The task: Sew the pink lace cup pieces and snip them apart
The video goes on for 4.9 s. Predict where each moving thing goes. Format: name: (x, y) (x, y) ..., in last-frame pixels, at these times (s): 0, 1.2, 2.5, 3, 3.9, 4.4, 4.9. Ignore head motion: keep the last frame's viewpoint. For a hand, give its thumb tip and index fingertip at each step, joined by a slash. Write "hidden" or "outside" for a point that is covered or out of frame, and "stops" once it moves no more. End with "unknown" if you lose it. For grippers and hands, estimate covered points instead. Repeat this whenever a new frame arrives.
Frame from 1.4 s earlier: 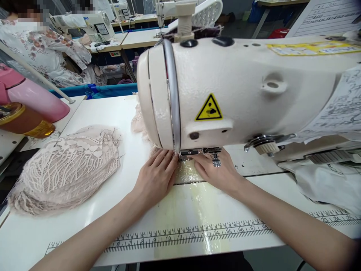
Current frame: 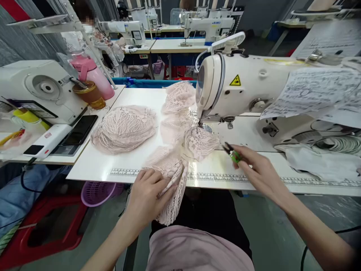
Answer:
green-handled thread snips: (233, 154) hidden (206, 177) (203, 209) (178, 213) (177, 205) (171, 206)
chain of pink lace cup pieces: (172, 154) (173, 167) (174, 168) (170, 171) (167, 175) (169, 168) (165, 180)
left hand: (173, 184)/(168, 190) (166, 206)/(159, 220) (168, 181)/(166, 171) (172, 210)/(165, 217) (173, 222)/(167, 218) (157, 211)/(164, 216) (156, 196)/(157, 201)
right hand: (238, 162)/(221, 150) (214, 174)/(198, 164) (204, 180)/(199, 166) (199, 212)/(190, 200) (175, 215)/(167, 211) (187, 193)/(172, 189) (173, 200)/(167, 201)

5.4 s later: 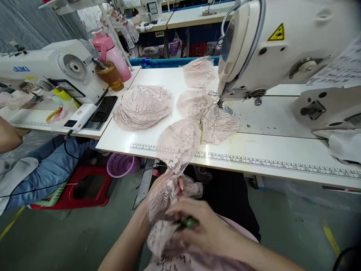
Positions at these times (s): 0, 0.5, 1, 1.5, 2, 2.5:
green-handled thread snips: (185, 223) (192, 188) (190, 186) (189, 190) stops
chain of pink lace cup pieces: (179, 147) (180, 152) (179, 152) (178, 153) (180, 155) (177, 155)
left hand: (176, 171)/(182, 177) (178, 182)/(179, 186) (177, 183)/(178, 187) (174, 183)/(176, 190) (174, 184)/(179, 184) (163, 199)/(178, 206)
right hand: (175, 236)/(169, 216) (187, 187)/(179, 182) (186, 187)/(179, 181) (181, 190)/(173, 189) (178, 198)/(174, 187) (182, 192)/(177, 192)

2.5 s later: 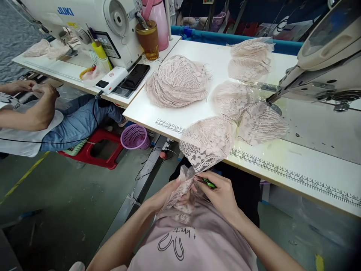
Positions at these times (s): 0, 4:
chain of pink lace cup pieces: (206, 143) (196, 140)
left hand: (184, 181)/(195, 192) (184, 163)/(189, 172)
right hand: (200, 180)/(195, 179) (226, 174)/(206, 172)

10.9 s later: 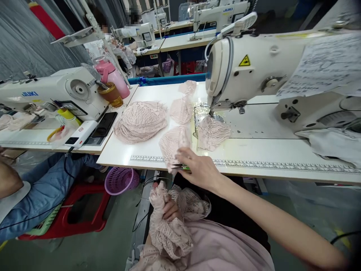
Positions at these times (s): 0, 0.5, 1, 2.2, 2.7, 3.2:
green-handled thread snips: (182, 167) (159, 265) hidden (165, 243) outside (177, 182)
chain of pink lace cup pieces: (174, 154) (175, 178) (169, 178) (172, 170) (170, 174) (170, 177)
left hand: (168, 185)/(179, 196) (167, 179)/(180, 173) (163, 192)/(167, 215) unknown
right hand: (181, 170)/(176, 161) outside (188, 181)/(184, 184) (171, 227)/(168, 230) outside (180, 180)/(176, 188)

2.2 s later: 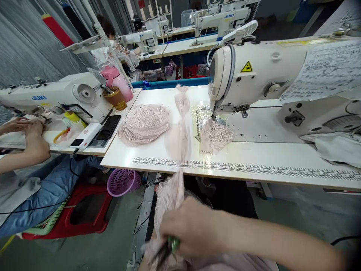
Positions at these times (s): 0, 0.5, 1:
green-handled thread snips: (168, 248) outside (180, 185)
chain of pink lace cup pieces: (175, 173) (172, 177) (173, 180)
right hand: (174, 231)/(170, 235) outside (182, 184)/(178, 192)

